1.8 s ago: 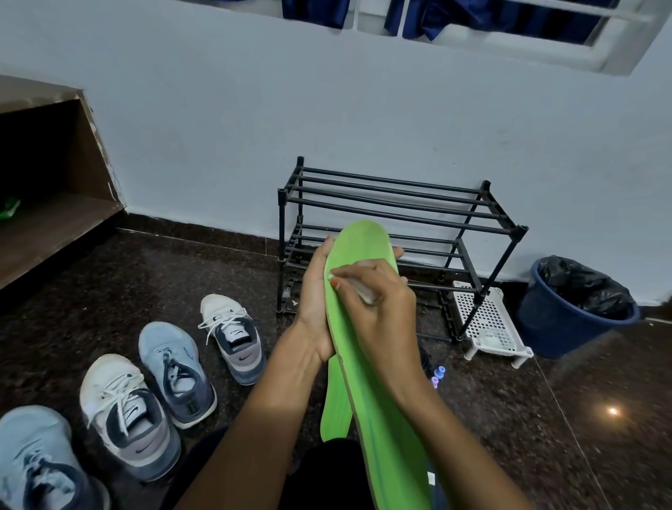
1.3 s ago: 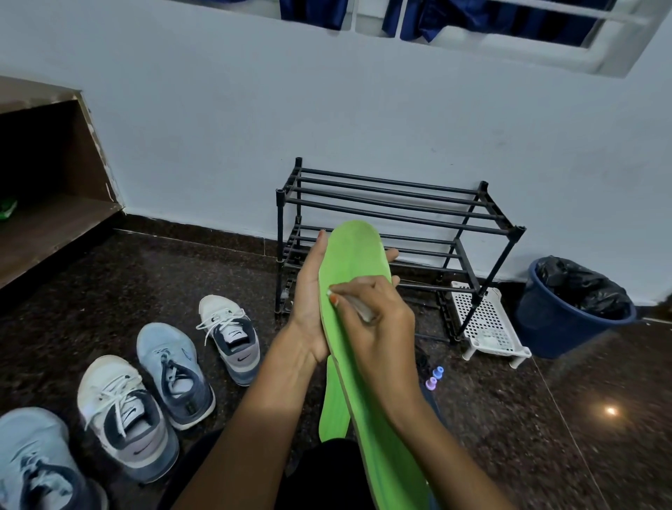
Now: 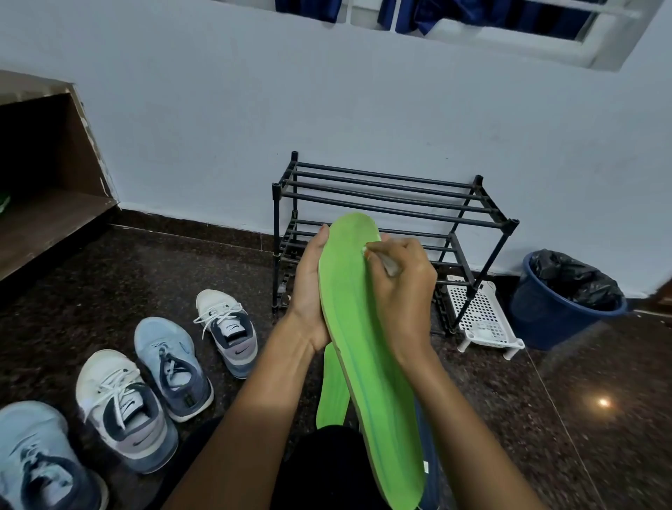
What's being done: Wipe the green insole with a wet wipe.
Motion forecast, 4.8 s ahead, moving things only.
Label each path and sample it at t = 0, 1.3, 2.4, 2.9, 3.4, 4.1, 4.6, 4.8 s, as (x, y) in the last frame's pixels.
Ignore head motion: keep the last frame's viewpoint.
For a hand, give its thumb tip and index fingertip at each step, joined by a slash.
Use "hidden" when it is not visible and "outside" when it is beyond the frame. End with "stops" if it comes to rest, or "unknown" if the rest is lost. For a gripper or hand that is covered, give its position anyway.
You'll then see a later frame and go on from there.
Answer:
green insole: (368, 352) (366, 358) (363, 357) (355, 357) (350, 357) (334, 350) (324, 344) (340, 351)
folded white wet wipe: (385, 263) (372, 263) (359, 247) (351, 276) (352, 291) (344, 319) (341, 313) (351, 294)
left hand: (331, 231)/(387, 247) (330, 231)/(384, 246) (327, 228)/(384, 245) (309, 223)/(383, 244) (318, 224)/(395, 247) (302, 222)/(375, 238) stops
right hand: (369, 252)/(365, 243) (355, 251)/(349, 241) (345, 237)/(340, 228) (331, 266)/(324, 258) (328, 282)/(319, 275) (319, 310)/(308, 301) (318, 300)/(307, 293) (330, 285)/(321, 278)

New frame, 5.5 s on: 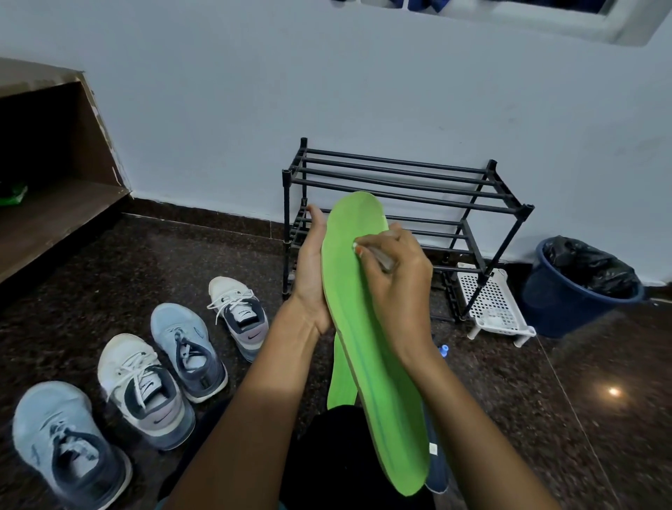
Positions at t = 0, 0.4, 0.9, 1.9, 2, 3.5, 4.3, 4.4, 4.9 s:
green insole: (366, 334) (350, 331) (349, 328) (369, 328) (366, 329) (352, 327) (366, 329) (360, 331) (351, 329)
folded white wet wipe: (380, 258) (361, 286) (364, 290) (396, 259) (389, 270) (371, 295) (385, 270) (378, 276) (365, 281)
left hand: (318, 206)/(394, 231) (310, 206)/(386, 220) (308, 204)/(374, 212) (313, 204)/(381, 216) (310, 205)/(376, 215) (303, 205)/(375, 215) stops
right hand: (361, 248)/(354, 241) (338, 276)/(330, 266) (342, 275)/(335, 267) (381, 247)/(377, 237) (369, 256)/(364, 246) (350, 283)/(342, 277) (366, 258)/(359, 249) (358, 266)/(351, 257) (345, 271)/(337, 264)

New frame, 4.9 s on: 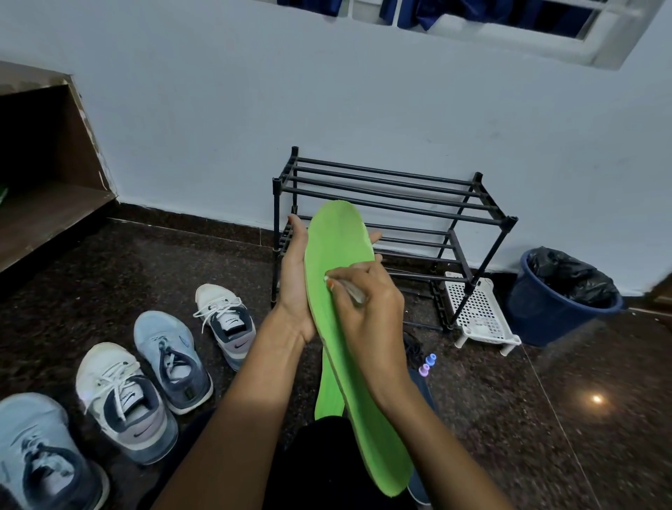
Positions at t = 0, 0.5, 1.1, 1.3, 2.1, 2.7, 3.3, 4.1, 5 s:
green insole: (338, 339) (340, 344) (342, 343) (328, 338) (336, 302) (354, 323) (341, 313) stops
folded white wet wipe: (353, 291) (355, 291) (357, 291) (348, 316) (343, 336) (374, 273) (362, 285) (367, 282) (374, 278)
right hand: (333, 280)/(325, 274) (330, 284)/(322, 277) (334, 284)/(326, 277) (323, 305)/(314, 301) (316, 328)/(305, 322) (352, 263)/(348, 254) (342, 274)/(337, 264) (349, 273)/(345, 263) (358, 267)/(353, 259)

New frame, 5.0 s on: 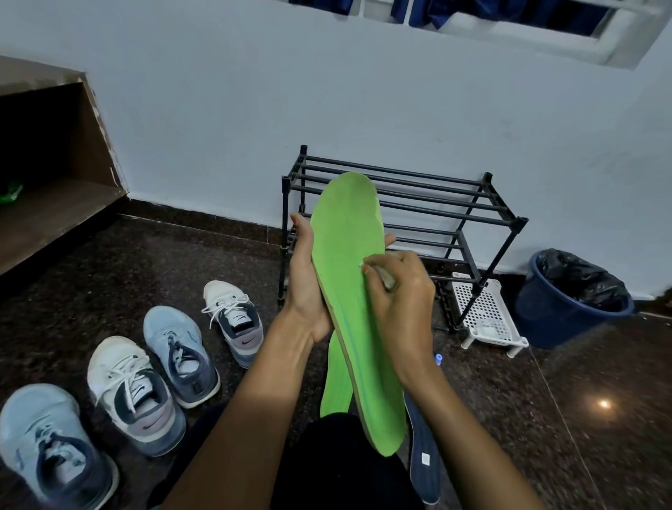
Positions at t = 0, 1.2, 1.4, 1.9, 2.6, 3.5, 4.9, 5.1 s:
green insole: (353, 308) (352, 310) (353, 312) (350, 311) (334, 311) (337, 308) (326, 314) (327, 312)
folded white wet wipe: (384, 277) (378, 267) (382, 259) (373, 267) (356, 295) (362, 300) (352, 306) (352, 302)
right hand: (368, 265)/(364, 257) (361, 256)/(358, 248) (363, 249)/(361, 239) (355, 257)/(350, 252) (333, 286)/(325, 279) (344, 289)/(336, 285) (328, 297)/(321, 291) (329, 292)/(322, 287)

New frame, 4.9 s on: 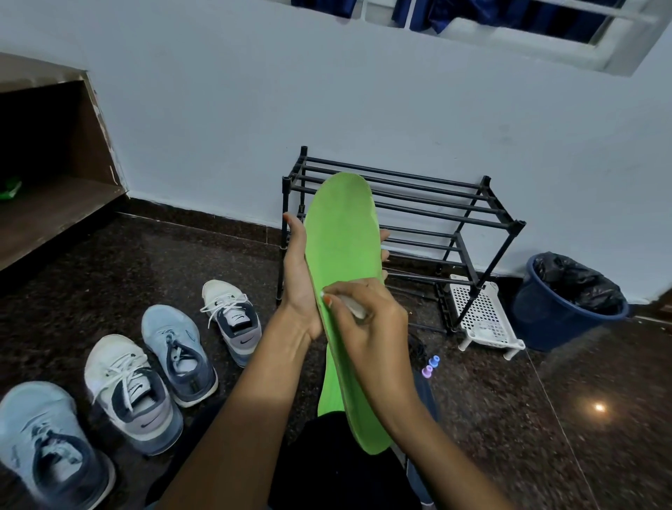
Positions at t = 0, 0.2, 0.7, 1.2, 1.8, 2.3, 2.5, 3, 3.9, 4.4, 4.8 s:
green insole: (327, 313) (327, 311) (334, 289) (333, 291) (331, 305) (346, 307) (341, 305) (334, 307) (346, 309) (349, 310) (326, 304)
folded white wet wipe: (352, 306) (352, 302) (352, 315) (357, 318) (362, 315) (379, 297) (373, 307) (367, 311) (375, 287) (379, 285) (357, 314)
right hand: (328, 297)/(322, 291) (330, 292)/(323, 287) (327, 306)/(321, 299) (333, 303)/(327, 298) (341, 301)/(336, 294) (364, 286)/(359, 278) (356, 295)/(351, 288) (345, 299)/(339, 290) (363, 278)/(356, 269) (364, 276)/(360, 268) (332, 303)/(327, 297)

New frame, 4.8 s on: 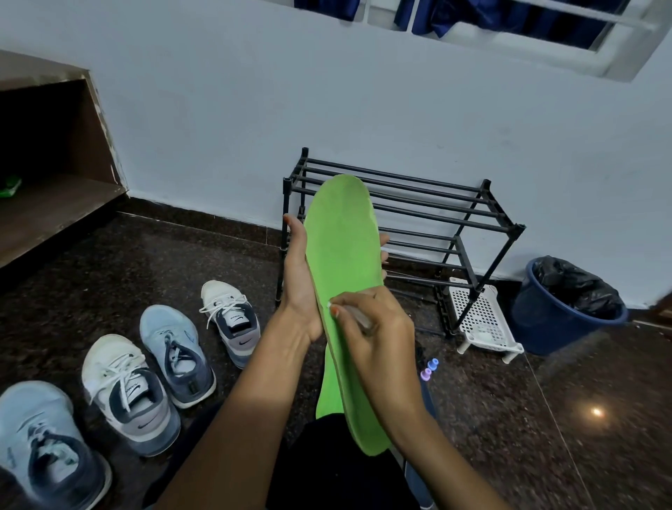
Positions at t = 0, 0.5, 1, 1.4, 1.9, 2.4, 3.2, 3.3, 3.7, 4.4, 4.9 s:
green insole: (327, 306) (335, 293) (325, 314) (343, 312) (351, 311) (367, 289) (361, 284) (356, 286) (355, 285) (348, 285) (344, 283)
folded white wet wipe: (358, 317) (355, 321) (350, 311) (374, 299) (386, 296) (399, 271) (401, 267) (395, 271) (394, 274) (381, 295) (370, 290)
left hand: (293, 213)/(376, 231) (293, 213)/(375, 229) (294, 213)/(375, 230) (294, 217)/(374, 229) (291, 217)/(369, 226) (389, 245)/(407, 255) (312, 222)/(389, 239) (307, 222)/(385, 238) (305, 224)/(385, 237) (302, 223)/(378, 236) (301, 224)/(391, 238)
right hand: (333, 305)/(327, 298) (327, 312)/(322, 304) (327, 300)/(319, 291) (356, 288)/(352, 279) (367, 285)/(362, 277) (383, 259)/(378, 250) (388, 260)/(384, 246) (381, 265)/(377, 253) (383, 265)/(380, 254) (374, 286)/(368, 277) (366, 285)/(361, 278)

